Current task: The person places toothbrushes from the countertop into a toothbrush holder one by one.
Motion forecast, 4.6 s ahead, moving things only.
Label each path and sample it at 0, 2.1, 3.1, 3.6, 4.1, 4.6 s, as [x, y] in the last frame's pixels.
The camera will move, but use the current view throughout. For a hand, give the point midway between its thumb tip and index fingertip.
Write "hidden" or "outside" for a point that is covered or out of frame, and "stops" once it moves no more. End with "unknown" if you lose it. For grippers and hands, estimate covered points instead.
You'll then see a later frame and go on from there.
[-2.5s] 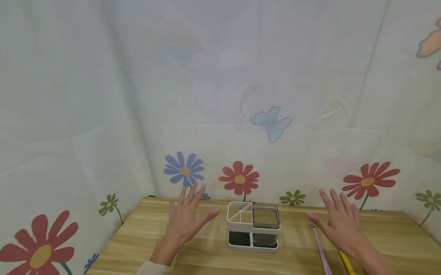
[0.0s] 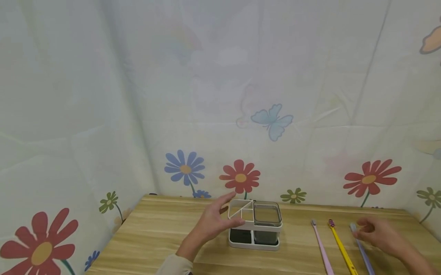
light blue toothbrush: [362, 250] hidden [325, 210] [304, 201] [285, 196] [272, 190]

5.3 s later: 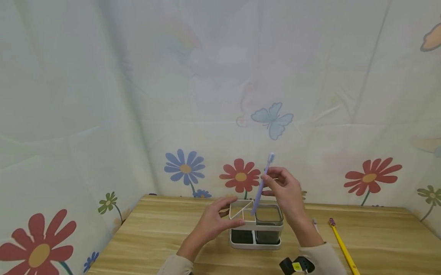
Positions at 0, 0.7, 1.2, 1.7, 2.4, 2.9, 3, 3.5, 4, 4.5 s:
light blue toothbrush: [263, 184] [249, 200] [247, 206] [246, 210] stops
right hand: [258, 174] [243, 190] [241, 195] [240, 198] [239, 198] [245, 194] [248, 192] [268, 184] [293, 188] [317, 200]

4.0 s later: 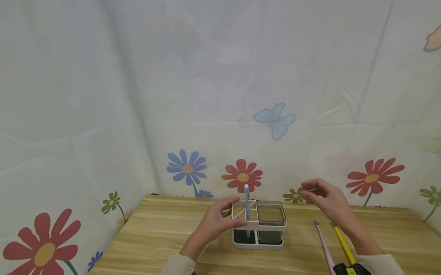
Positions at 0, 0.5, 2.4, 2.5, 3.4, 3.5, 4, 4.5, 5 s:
yellow toothbrush: [345, 247] [345, 247] [349, 246] [348, 243] [333, 213] [331, 211] [312, 199] [294, 192] [277, 189]
right hand: [295, 188] [319, 200] [330, 228] [330, 223] [324, 195] [321, 192] [306, 182] [289, 177] [274, 174]

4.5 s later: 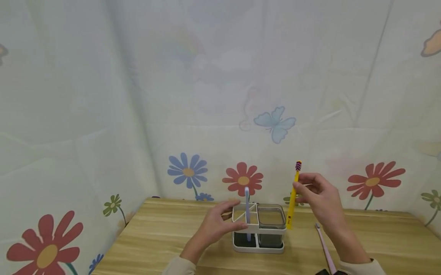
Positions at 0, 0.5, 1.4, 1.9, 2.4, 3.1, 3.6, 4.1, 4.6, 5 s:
yellow toothbrush: [294, 195] [277, 192] [260, 198] [255, 210] [254, 217] stops
right hand: [289, 179] [274, 177] [257, 183] [250, 194] [249, 199] [250, 200] [263, 192] [286, 192] [303, 204] [308, 211]

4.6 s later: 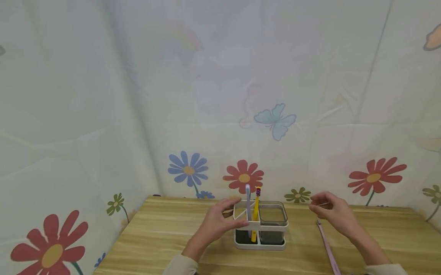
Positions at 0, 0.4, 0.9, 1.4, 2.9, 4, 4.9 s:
pink toothbrush: [327, 247] [327, 247] [327, 247] [327, 248] [320, 227] [289, 196] [271, 196]
right hand: [303, 201] [308, 208] [315, 219] [316, 228] [311, 206] [288, 178] [269, 178]

